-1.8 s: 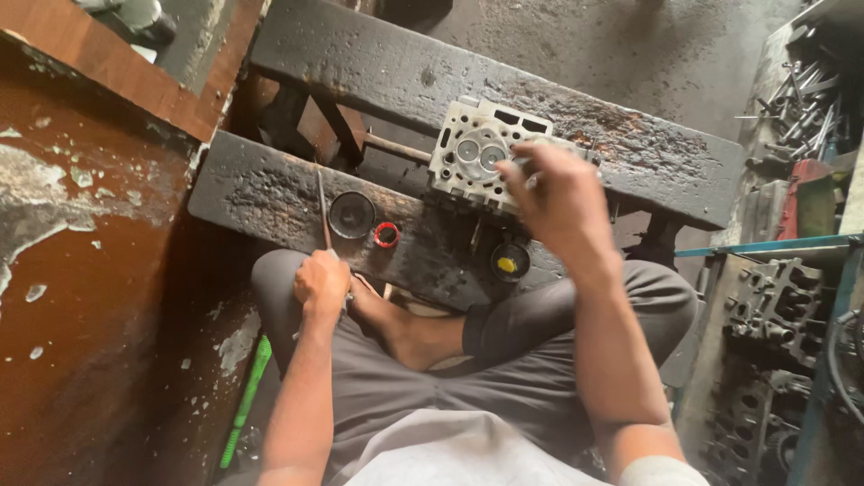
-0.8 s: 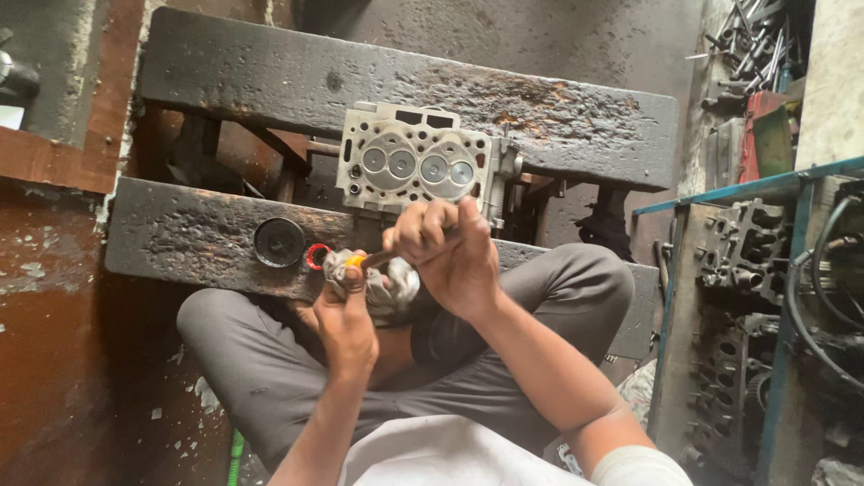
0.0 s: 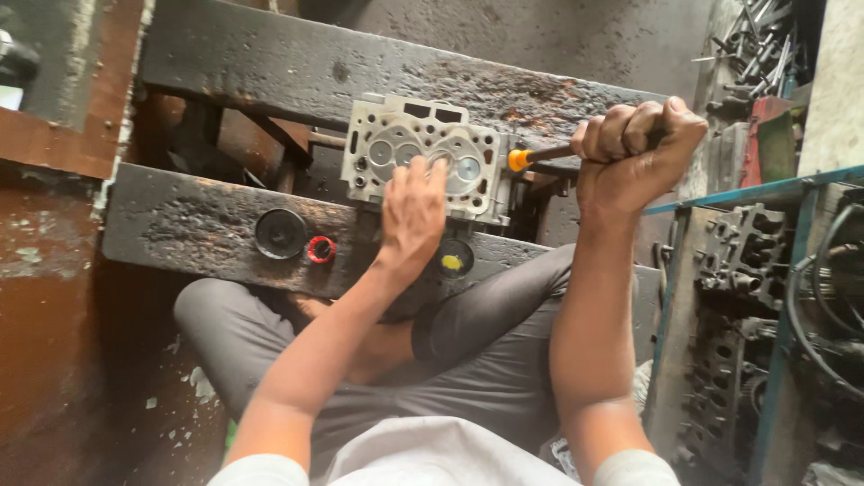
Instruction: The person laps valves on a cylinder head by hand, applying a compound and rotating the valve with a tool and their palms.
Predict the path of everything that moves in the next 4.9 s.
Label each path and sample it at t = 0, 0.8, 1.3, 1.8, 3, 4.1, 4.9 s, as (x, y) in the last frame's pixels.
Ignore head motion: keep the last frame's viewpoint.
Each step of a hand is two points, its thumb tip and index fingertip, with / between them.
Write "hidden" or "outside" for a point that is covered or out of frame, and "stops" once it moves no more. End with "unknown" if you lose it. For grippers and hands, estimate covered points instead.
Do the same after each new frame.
valve lapping stick with orange suction cup: (583, 149) (517, 158) (443, 154) (435, 163) (428, 163) (433, 173) (441, 141)
dirty grey rag: hidden hidden (375, 263) (374, 270) (389, 286) stops
round steel engine valve: (440, 161) (440, 161) (440, 161) (440, 161) (427, 180) (429, 186) hidden
left hand: (432, 193)/(435, 167) (431, 196)/(423, 172) (401, 268)/(391, 255) (393, 266)/(385, 262) (405, 301)/(398, 257) (375, 250)/(345, 224) (416, 60)/(433, 11)
right hand: (677, 114)/(640, 155) (570, 122)/(553, 159) (453, 100)/(466, 143) (439, 130)/(464, 159) (451, 147)/(440, 143) (454, 96)/(457, 154) (508, 92)/(499, 72)

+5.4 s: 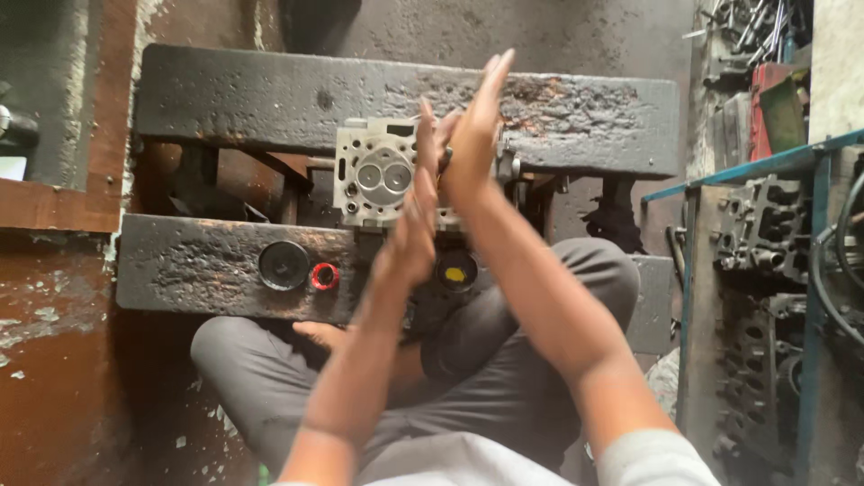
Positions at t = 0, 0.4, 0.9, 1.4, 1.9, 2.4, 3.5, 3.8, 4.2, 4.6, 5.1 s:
valve lapping stick with orange suction cup: (444, 157) (437, 163) (438, 142) (437, 150) (437, 158) (436, 165) (415, 181) (409, 175) (424, 173) (437, 171) (411, 178)
dirty grey rag: (388, 303) (388, 303) (388, 303) (388, 303) (388, 303) (388, 303) (388, 303) (388, 303) (388, 303) (388, 303) (381, 281)
round steel engine valve: hidden hidden hidden hidden hidden hidden hidden hidden hidden (428, 187) (399, 195)
left hand: (415, 195)/(424, 109) (407, 184)/(409, 106) (430, 203)/(422, 111) (376, 132)/(422, 75) (393, 147)/(424, 87) (403, 209)/(410, 121) (383, 114)/(408, 55) (384, 125)/(395, 63) (402, 132)/(392, 74) (428, 270)/(390, 208) (406, 302)/(391, 275)
right hand: (505, 68)/(503, 50) (500, 86)/(506, 66) (500, 60)/(514, 36) (443, 135)/(457, 103) (467, 134)/(467, 114) (500, 85)/(489, 79) (447, 151)/(445, 103) (459, 138)/(458, 106) (457, 106)/(483, 69) (489, 44)/(485, 19) (425, 177)/(410, 161)

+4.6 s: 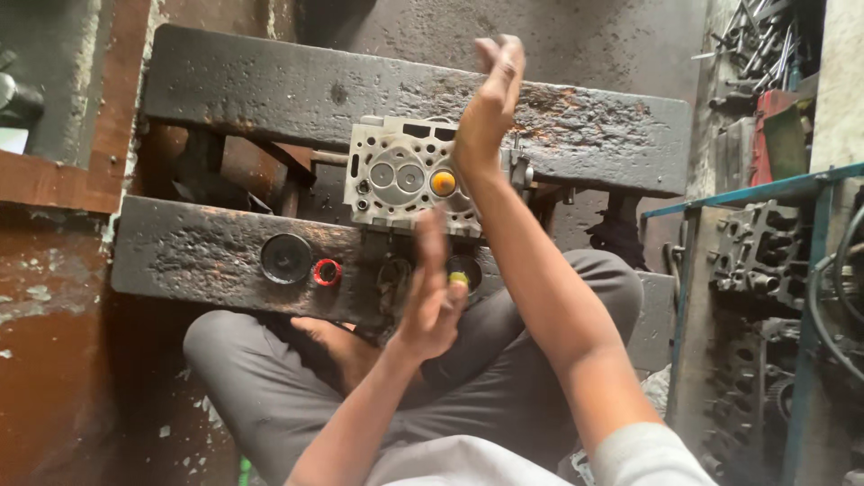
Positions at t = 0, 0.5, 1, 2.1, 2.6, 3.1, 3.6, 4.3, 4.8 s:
valve lapping stick with orange suction cup: (452, 169) (438, 170) (450, 175) (437, 162) (438, 161) (444, 180) (444, 181) (431, 178) (441, 177)
dirty grey rag: (394, 283) (377, 282) (382, 287) (391, 316) stops
round steel engine valve: (443, 184) (422, 187) (433, 192) (425, 184) (426, 181) (428, 197) stops
left hand: (443, 265)/(408, 201) (409, 299)/(395, 271) (403, 293)/(396, 274) (444, 309)/(447, 272) (439, 319)/(441, 281) (421, 249)/(418, 196) (417, 222)/(421, 179) (418, 218)/(428, 177) (420, 225)/(425, 179)
right hand: (518, 46)/(514, 22) (453, 170)/(438, 153) (439, 167)/(453, 158) (431, 174)/(440, 133) (425, 171)/(434, 128) (442, 187)/(440, 137) (440, 192)/(446, 139) (452, 181)/(454, 146) (436, 186)/(449, 131)

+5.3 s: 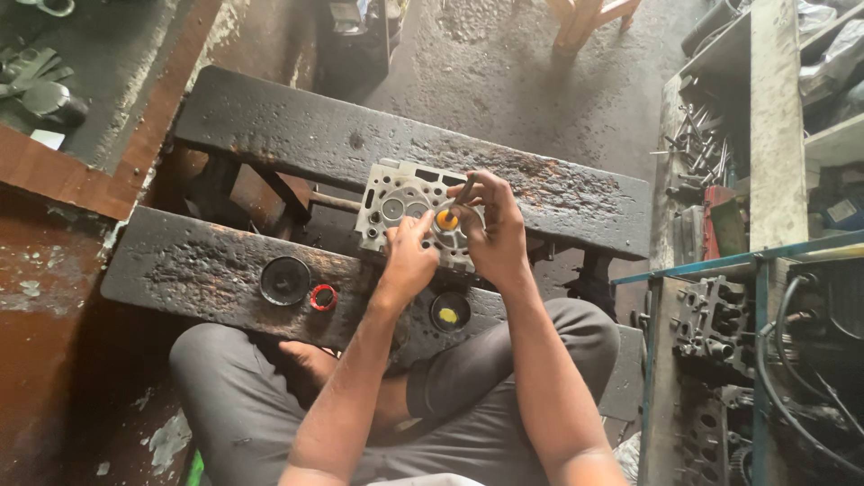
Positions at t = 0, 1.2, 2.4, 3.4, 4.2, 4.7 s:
valve lapping stick with orange suction cup: (459, 201) (460, 199) (458, 206) (465, 209) (474, 213) (479, 215)
left hand: (427, 251)/(433, 214) (423, 254)/(436, 214) (408, 307)/(386, 270) (452, 166)/(485, 138) (459, 180)/(479, 145) (474, 220)/(472, 167)
right hand: (457, 210)/(471, 174) (454, 208)/(457, 187) (448, 217)/(463, 173) (504, 178)/(499, 155) (499, 196)/(483, 174) (534, 154)/(519, 148)

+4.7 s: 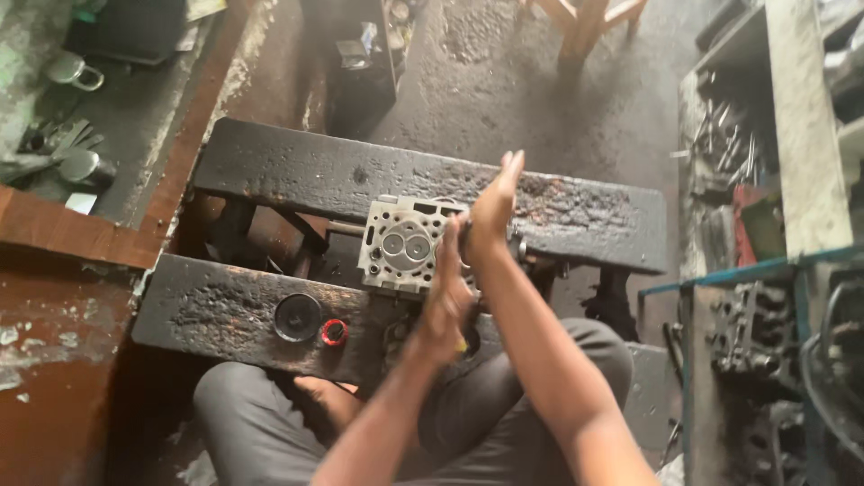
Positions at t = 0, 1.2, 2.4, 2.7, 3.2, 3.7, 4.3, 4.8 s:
valve lapping stick with orange suction cup: (464, 238) (464, 232) (442, 248) (437, 248) (428, 249) (437, 242) (457, 235) (440, 240)
round steel engine valve: hidden hidden hidden hidden hidden hidden (453, 242) (426, 251)
left hand: (450, 250)/(450, 192) (447, 239)/(455, 188) (417, 191)/(438, 156) (403, 184)/(454, 149) (412, 215)/(440, 170) (416, 187)/(439, 151) (442, 296)/(431, 228) (423, 351)/(408, 330)
right hand: (517, 168)/(507, 160) (508, 183)/(514, 160) (474, 211)/(481, 179) (463, 213)/(460, 187) (455, 219)/(469, 191) (477, 205)/(472, 181) (514, 145)/(522, 121) (426, 231)/(415, 219)

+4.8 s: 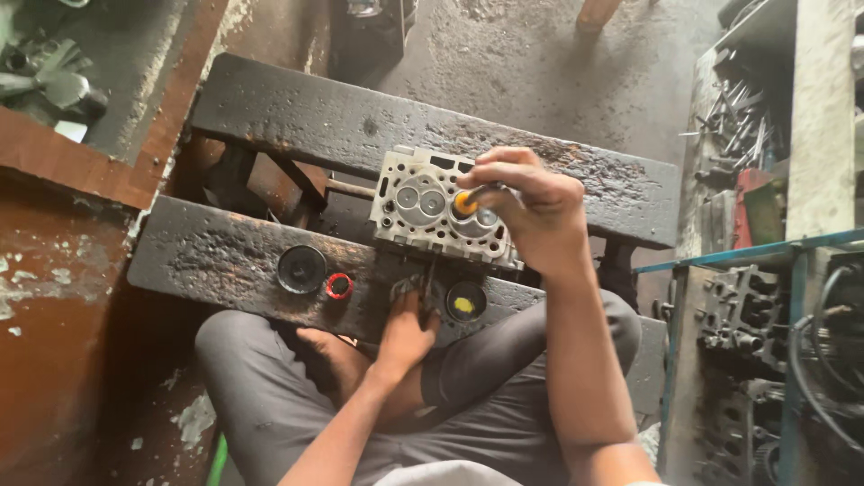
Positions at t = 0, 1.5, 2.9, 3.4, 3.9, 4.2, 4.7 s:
valve lapping stick with orange suction cup: (479, 193) (466, 211) (474, 198) (471, 197) (468, 201) (470, 201) (473, 196)
round steel engine valve: (464, 204) (449, 221) (468, 212) stops
left hand: (435, 314)/(421, 293) (420, 299)/(416, 292) (426, 302)/(414, 297) (426, 303)/(415, 301) (425, 304)/(412, 300) (429, 305)/(412, 298) (409, 264)/(396, 250)
right hand: (465, 184)/(456, 170) (462, 204)/(458, 188) (465, 211)/(473, 166) (481, 195)/(475, 197) (461, 186)/(455, 185) (454, 203)/(462, 197) (498, 142)/(495, 193)

